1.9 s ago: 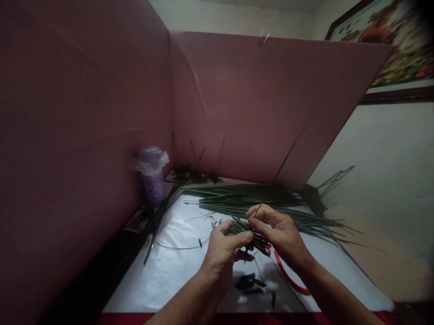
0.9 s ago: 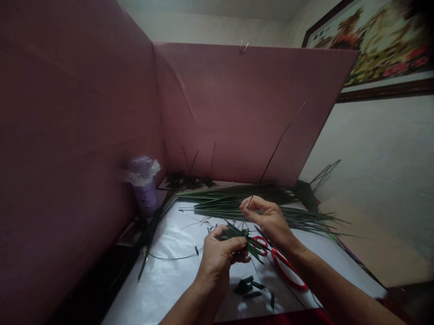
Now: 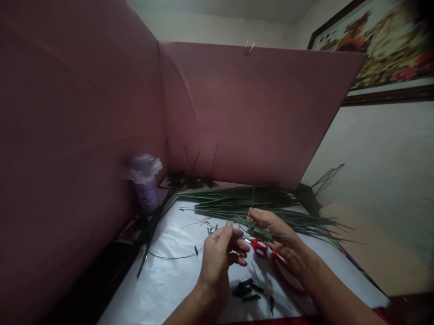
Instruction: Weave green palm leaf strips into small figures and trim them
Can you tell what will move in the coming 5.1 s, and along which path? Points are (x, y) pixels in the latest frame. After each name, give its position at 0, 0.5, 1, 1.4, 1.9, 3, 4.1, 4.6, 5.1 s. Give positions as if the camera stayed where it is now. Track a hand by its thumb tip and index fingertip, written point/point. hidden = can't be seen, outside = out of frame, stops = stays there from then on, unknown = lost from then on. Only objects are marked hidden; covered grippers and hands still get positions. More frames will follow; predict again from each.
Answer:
woven green palm leaf figure with long thin stem: (256, 230) (248, 230) (241, 228) (240, 237) (242, 242) (241, 237) (242, 237) (242, 239) (242, 242)
left hand: (232, 225)/(241, 234) (245, 235)/(247, 235) (241, 233)/(238, 230) (241, 230)/(240, 232) (245, 235)/(242, 240) (241, 240)/(252, 236) (245, 237)/(243, 235) (246, 237)/(245, 235) (248, 240)/(245, 242)
right hand: (248, 209)/(253, 219) (247, 228)/(253, 230) (249, 218)/(259, 232) (246, 220)/(255, 234) (248, 219)/(258, 234) (246, 227)/(249, 233) (250, 228)/(249, 233) (248, 233)/(244, 232) (247, 234)/(246, 241)

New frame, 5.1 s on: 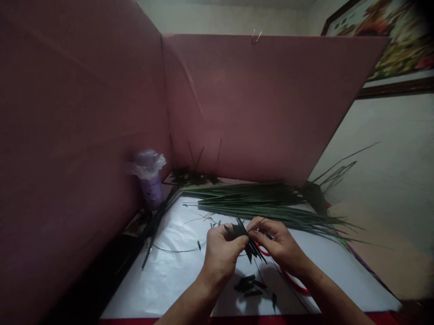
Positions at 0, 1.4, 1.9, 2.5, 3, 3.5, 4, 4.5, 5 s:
woven green palm leaf figure with long thin stem: (245, 238) (244, 235) (242, 236) (238, 233) (234, 232) (236, 232) (239, 231) (241, 229) (241, 227)
left hand: (251, 236)/(248, 238) (247, 230)/(246, 229) (247, 234)/(245, 234) (241, 225)/(239, 224) (247, 235)/(243, 229) (246, 231)/(242, 227) (241, 222)/(243, 226) (242, 226)/(240, 225) (246, 231)/(242, 225)
right hand: (249, 230)/(249, 237) (252, 226)/(249, 229) (249, 227)/(247, 232) (251, 221)/(253, 235) (249, 225)/(255, 236) (251, 221)/(255, 233) (253, 218)/(257, 230) (256, 217)/(261, 227) (247, 228)/(251, 231)

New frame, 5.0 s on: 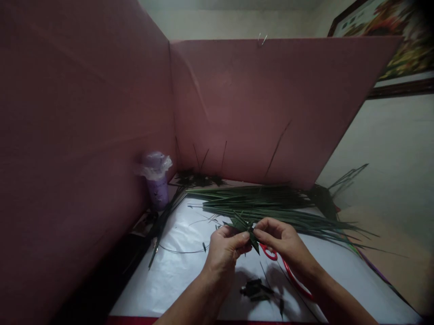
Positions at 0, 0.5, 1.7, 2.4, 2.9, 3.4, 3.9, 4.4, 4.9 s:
woven green palm leaf figure with long thin stem: (247, 229) (246, 230) (252, 246) (254, 239) (247, 228) (248, 230) (245, 233) (246, 233) (247, 230)
left hand: (252, 233)/(248, 228) (249, 232)/(243, 230) (253, 237)/(244, 222) (252, 237)/(246, 227) (242, 225)/(235, 221) (246, 231)/(236, 221) (243, 222)/(242, 224) (241, 225)/(242, 222) (242, 229)/(239, 217)
right hand: (253, 231)/(256, 234) (254, 229)/(257, 235) (258, 240)/(263, 249) (262, 227)/(260, 228) (250, 232)/(253, 233) (251, 232)/(252, 231) (247, 238)/(247, 237) (249, 237)/(250, 241) (250, 232)/(249, 232)

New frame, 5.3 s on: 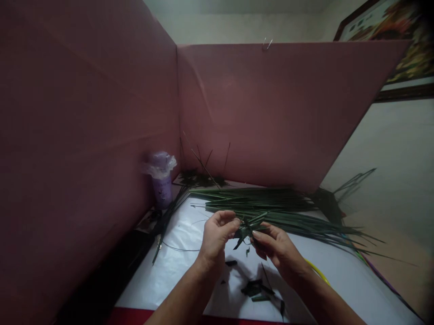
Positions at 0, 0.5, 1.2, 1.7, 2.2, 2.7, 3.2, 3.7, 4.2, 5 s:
woven green palm leaf figure with long thin stem: (247, 229) (245, 231) (247, 229) (254, 225) (259, 223) (255, 227) (256, 229) (262, 228) (265, 228) (263, 231)
left hand: (240, 219)/(234, 214) (240, 217)/(238, 221) (237, 220)/(239, 221) (248, 227)/(253, 226) (254, 231)/(259, 228) (246, 225)/(248, 221) (246, 227)/(251, 226) (253, 239)/(266, 245) stops
right hand: (253, 231)/(253, 234) (250, 234)/(249, 235) (249, 232)/(249, 233) (251, 227)/(252, 231) (256, 225)/(259, 232) (253, 226)/(257, 238) (254, 226)/(260, 240) (259, 225)/(266, 240) (259, 225)/(265, 238) (260, 226)/(264, 242)

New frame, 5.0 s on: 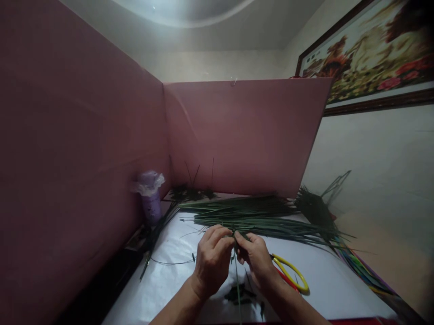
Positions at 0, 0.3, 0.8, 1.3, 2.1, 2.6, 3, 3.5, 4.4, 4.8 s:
woven green palm leaf figure with long thin stem: (237, 235) (236, 237) (241, 241) (208, 244) (180, 258) (175, 258) (175, 258) (176, 257) (211, 257) (212, 254)
left hand: (230, 244)/(238, 244) (233, 247)/(239, 249) (243, 257)/(247, 259) (201, 232)/(206, 235) (170, 243)/(171, 246) (177, 223)/(169, 209) (188, 209)/(187, 201) (162, 248)/(162, 246) (164, 248)/(168, 243) (196, 254)/(204, 250)
right hand: (234, 230)/(239, 245) (235, 231)/(240, 246) (240, 231)/(249, 242) (238, 236)/(224, 248) (225, 256)/(214, 265) (224, 254)/(214, 266) (223, 255)/(213, 268) (222, 256)/(213, 270) (225, 251)/(215, 257) (216, 260)/(212, 254)

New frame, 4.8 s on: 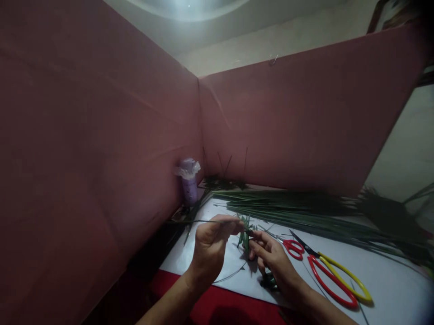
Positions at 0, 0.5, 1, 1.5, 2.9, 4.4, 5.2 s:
woven green palm leaf figure with long thin stem: (246, 233) (259, 234) (261, 231) (247, 223) (259, 241) (261, 234) (265, 239)
left hand: (234, 223)/(241, 221) (242, 227)/(238, 219) (257, 226)/(254, 228) (244, 213)/(241, 216) (256, 234)/(257, 229) (250, 233)/(259, 222) (247, 240)/(259, 234)
right hand: (250, 237)/(246, 234) (254, 231)/(253, 234) (252, 232)/(251, 234) (257, 230)/(257, 230) (260, 226)/(264, 240) (265, 232)/(263, 229) (276, 245)/(267, 237)

